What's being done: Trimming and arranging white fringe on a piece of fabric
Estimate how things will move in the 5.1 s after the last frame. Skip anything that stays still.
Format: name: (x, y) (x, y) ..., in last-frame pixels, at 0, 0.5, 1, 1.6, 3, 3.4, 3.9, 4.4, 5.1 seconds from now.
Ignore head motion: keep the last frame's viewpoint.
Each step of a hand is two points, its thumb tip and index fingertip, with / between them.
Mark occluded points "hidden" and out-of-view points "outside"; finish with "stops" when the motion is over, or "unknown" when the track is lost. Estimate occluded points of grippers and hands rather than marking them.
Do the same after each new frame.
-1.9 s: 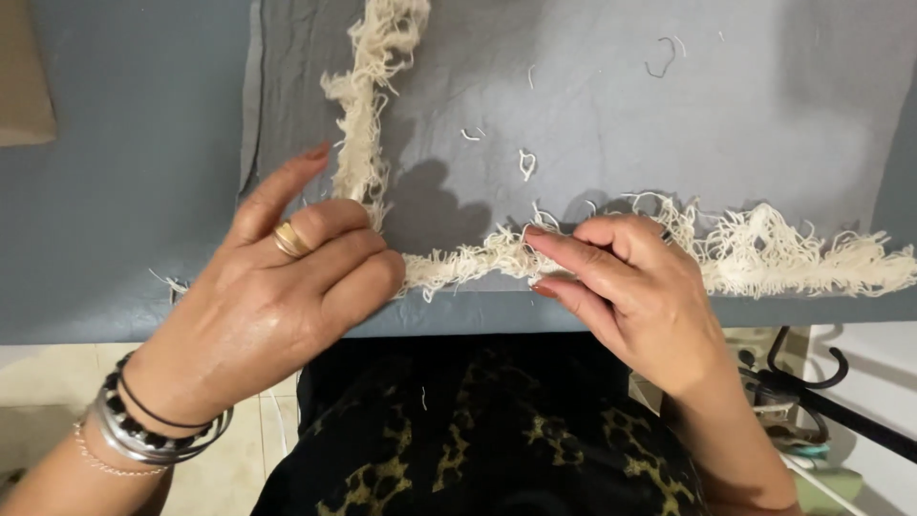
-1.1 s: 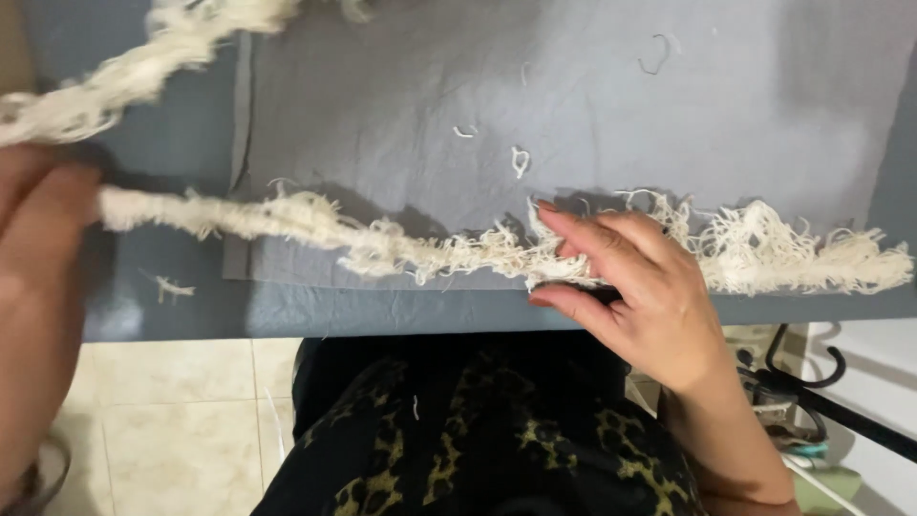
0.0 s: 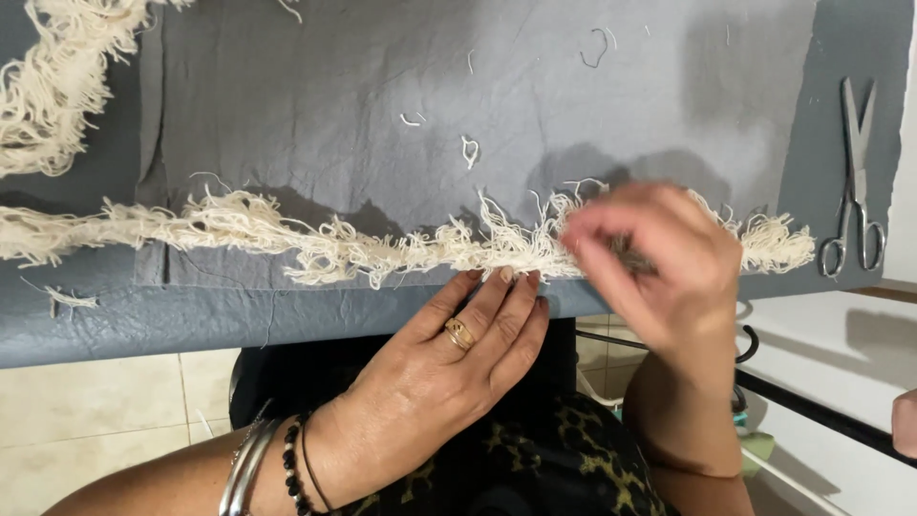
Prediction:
white fringe trim: (361, 255) (362, 253) (363, 256) (402, 260) (375, 259) (380, 260) (391, 261) (418, 279) (384, 263)
left hand: (517, 352)/(545, 305) (513, 354)/(542, 309) (514, 345)/(548, 305) (566, 364)/(600, 326) (538, 351)/(572, 299) (533, 361)/(573, 306) (535, 355)/(584, 314) (581, 384)/(601, 329) (585, 394)/(616, 361)
right hand: (575, 225)/(574, 222) (525, 307)/(511, 250) (740, 200)/(711, 173) (877, 209)/(879, 177) (617, 262)/(541, 253) (586, 203)/(566, 173) (845, 184)/(852, 140) (736, 312)/(776, 278) (755, 282)/(753, 264)

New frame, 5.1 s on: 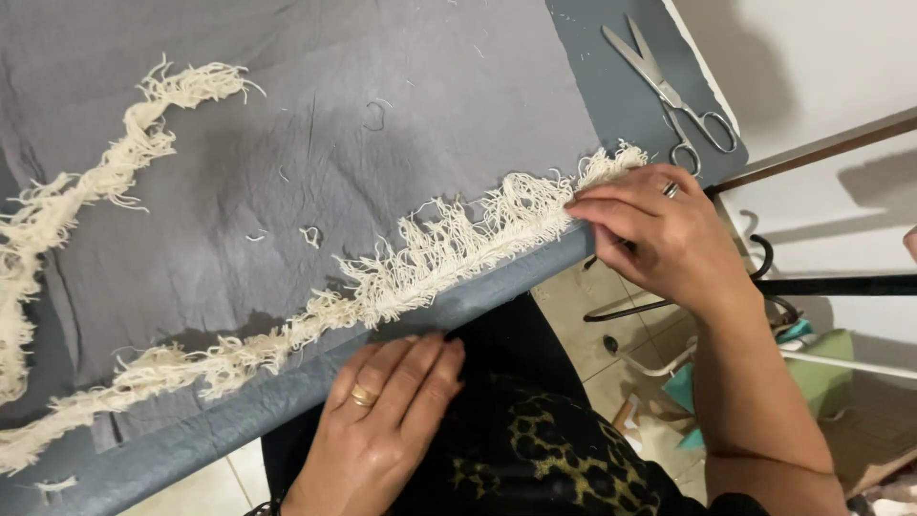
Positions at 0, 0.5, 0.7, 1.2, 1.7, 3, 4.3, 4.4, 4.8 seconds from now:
white fringe trim: (265, 351) (260, 351) (272, 342) (310, 310) (312, 309) (300, 320) (297, 325) stops
left hand: (454, 383)/(457, 345) (598, 349)/(619, 278) (620, 268)/(638, 212) (616, 241)/(632, 219) (615, 251)/(626, 202) (604, 247)/(617, 197) stops
right hand: (588, 222)/(565, 212) (623, 166)/(630, 150) (623, 167)/(617, 151) (612, 179)/(622, 170) (605, 180)/(601, 153) (613, 157)/(619, 146) (616, 169)/(632, 149) (625, 161)/(634, 148) (590, 186)/(597, 173)

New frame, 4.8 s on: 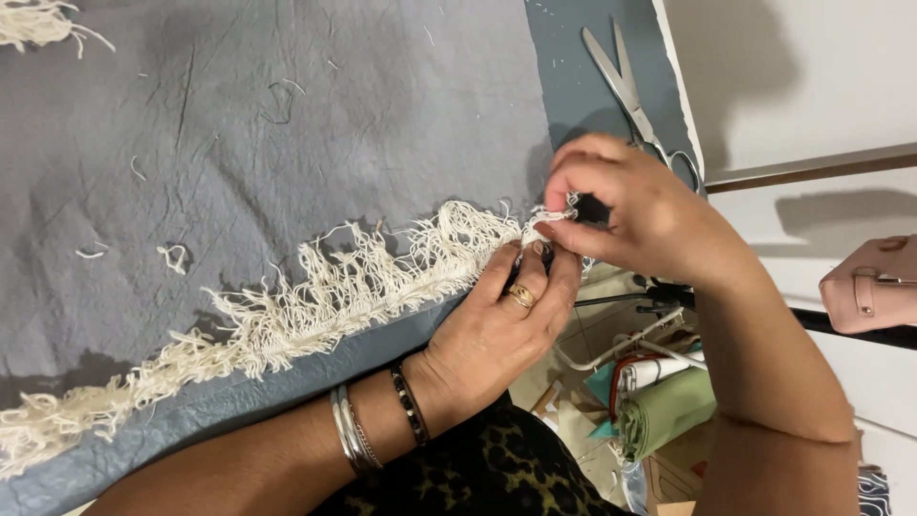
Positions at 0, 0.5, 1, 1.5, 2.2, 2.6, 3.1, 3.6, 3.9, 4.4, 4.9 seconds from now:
left hand: (554, 297)/(572, 251) (544, 296)/(567, 249) (552, 296)/(573, 248) (560, 294)/(584, 245) (555, 304)/(584, 253) (552, 302)/(582, 256) (565, 297)/(602, 245) (571, 295)/(596, 242) (567, 293)/(598, 245) stops
right hand: (546, 227)/(556, 215) (572, 198)/(574, 189) (576, 222)/(575, 202) (621, 214)/(629, 210) (677, 202)/(670, 167) (686, 194)/(676, 148) (708, 185)/(684, 135) (703, 177)/(688, 136) (703, 180)/(680, 131) (702, 184)/(695, 114) (712, 175)/(691, 117)

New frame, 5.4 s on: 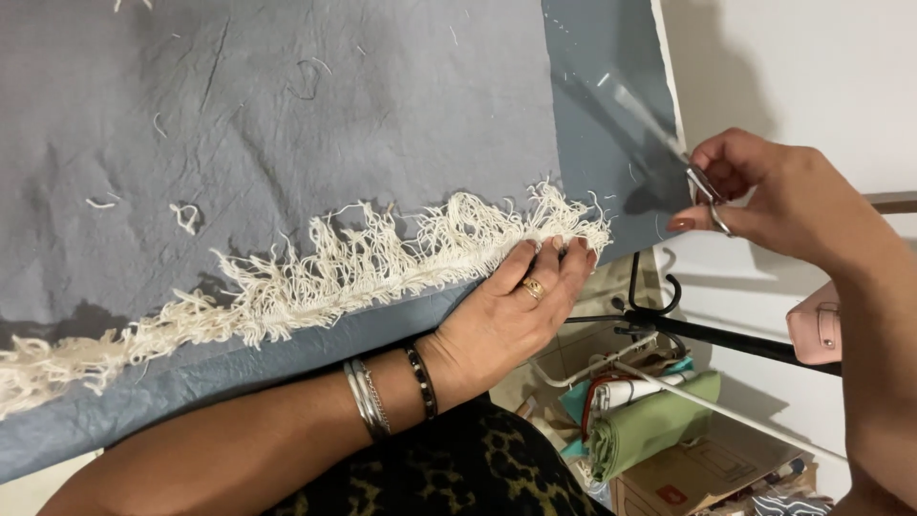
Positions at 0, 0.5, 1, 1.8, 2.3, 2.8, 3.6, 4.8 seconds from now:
white fringe trim: (146, 338) (93, 357) (72, 357) (86, 367) (43, 353) (12, 356) (236, 337) (201, 297)
metal scissors: (676, 149) (525, 92) stops
left hand: (549, 289)/(589, 251) (450, 435)/(451, 430) outside outside (163, 327)/(195, 316) (163, 349)/(174, 343) (236, 248)/(200, 260) (155, 259)/(170, 279)
right hand: (683, 231)/(698, 181) (608, 215)/(601, 212) (585, 252)/(565, 246) (644, 243)/(603, 224) (299, 281)/(296, 268) (377, 238)/(373, 233) (317, 330)/(316, 304) (313, 256)/(285, 236)

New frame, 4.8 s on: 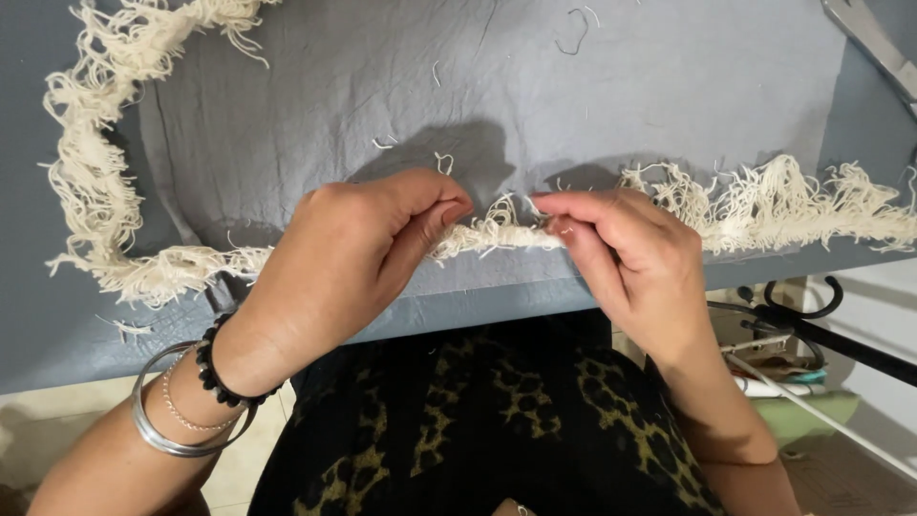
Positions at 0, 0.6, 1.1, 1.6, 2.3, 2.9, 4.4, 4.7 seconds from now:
white fringe trim: (451, 241) (393, 250) (384, 246) (451, 264) (422, 253) (386, 255) stops
left hand: (460, 211)/(455, 228) (365, 264)/(361, 266) (335, 282)/(335, 275) (418, 269)/(433, 263) (426, 260)/(427, 270) (492, 324)/(516, 282) (468, 320)/(506, 276) (470, 311)/(497, 275)
right hand: (566, 222)/(544, 199) (545, 260)/(530, 244) (546, 258)/(521, 214) (546, 258)/(546, 171) (532, 289)/(527, 257) (531, 283)/(528, 230) (569, 251)/(565, 218) (549, 302)/(545, 273)

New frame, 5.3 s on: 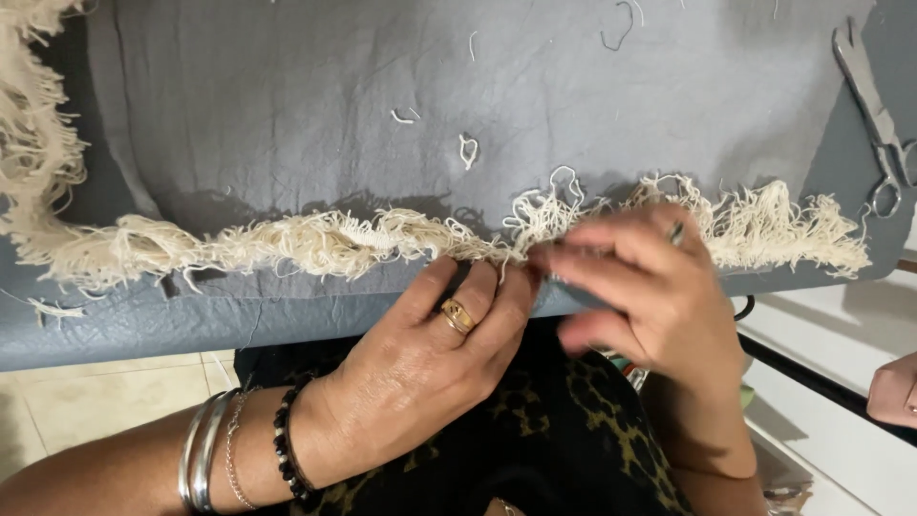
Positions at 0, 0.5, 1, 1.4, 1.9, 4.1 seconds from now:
white fringe trim: (390, 236) (393, 234) (398, 233) (401, 233) (332, 262) (213, 318)
left hand: (505, 324)/(533, 273) (499, 330)/(532, 277) (511, 330)/(542, 279) (508, 320)/(539, 279) (498, 362)/(522, 313) outside
right hand: (561, 353)/(547, 255) (596, 320)/(572, 216) (560, 311)/(559, 268) (554, 317)/(560, 251) (561, 318)/(549, 266) (780, 187)/(779, 200)

